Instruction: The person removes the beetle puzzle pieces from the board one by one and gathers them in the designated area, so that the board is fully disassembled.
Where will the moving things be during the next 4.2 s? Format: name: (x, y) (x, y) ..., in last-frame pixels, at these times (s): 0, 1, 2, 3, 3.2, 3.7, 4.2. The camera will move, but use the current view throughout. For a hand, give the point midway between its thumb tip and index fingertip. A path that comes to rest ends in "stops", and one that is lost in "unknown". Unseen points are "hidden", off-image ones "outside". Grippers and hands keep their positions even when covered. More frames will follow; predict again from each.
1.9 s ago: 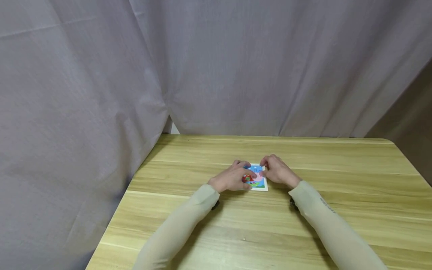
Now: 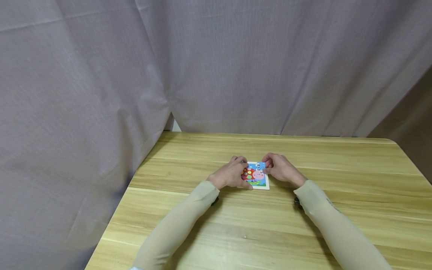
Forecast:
blue sky corner puzzle piece: (261, 166) (284, 164) (306, 165) stops
right hand: (269, 166) (292, 164) (314, 166) (319, 167) (320, 168) (321, 166) (312, 163)

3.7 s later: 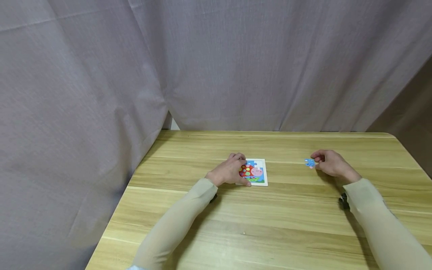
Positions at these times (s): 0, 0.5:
right hand: (320, 162) (311, 159)

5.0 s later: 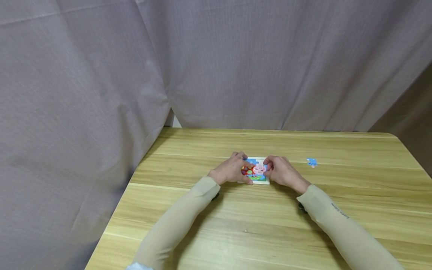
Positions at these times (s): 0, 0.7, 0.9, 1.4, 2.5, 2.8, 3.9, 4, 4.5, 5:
pink beetle face puzzle piece: (261, 169) (269, 166) (276, 166) (293, 169) (315, 175) stops
right hand: (271, 170) (279, 167) (284, 167) (301, 171) (322, 176) (323, 175) (322, 173) (321, 173) (303, 173) (282, 176)

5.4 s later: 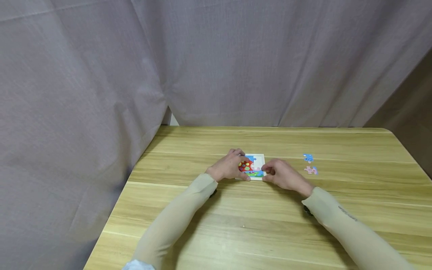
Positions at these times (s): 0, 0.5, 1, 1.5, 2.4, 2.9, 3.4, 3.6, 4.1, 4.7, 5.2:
blue and green corner puzzle piece: (259, 173) (259, 173) (259, 173) (259, 172) (268, 171) (280, 174) (292, 179) (297, 180) (308, 183) (315, 184) (316, 184)
right hand: (269, 175) (267, 174) (268, 174) (268, 174) (277, 173) (288, 176) (300, 181) (305, 182) (315, 184) (323, 185) (324, 185)

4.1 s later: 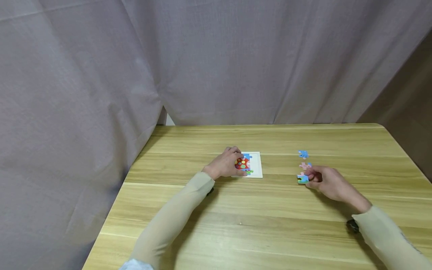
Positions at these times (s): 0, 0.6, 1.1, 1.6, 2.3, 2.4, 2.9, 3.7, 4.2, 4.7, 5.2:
right hand: (311, 180) (318, 181) (319, 181) (319, 181) (308, 172) (302, 169) (269, 160) (259, 157) stops

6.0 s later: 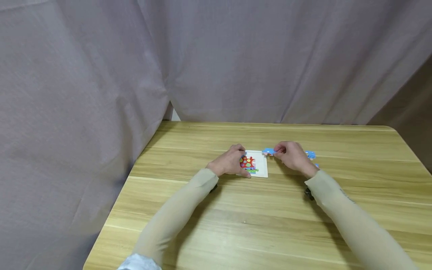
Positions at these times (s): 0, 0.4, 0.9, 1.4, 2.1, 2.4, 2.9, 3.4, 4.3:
blue edge puzzle piece with red tips: (269, 151) (283, 152) (294, 152) stops
right hand: (281, 153) (295, 153) (306, 154) (305, 154) (306, 155) (301, 154) (281, 156) (263, 161) (260, 163)

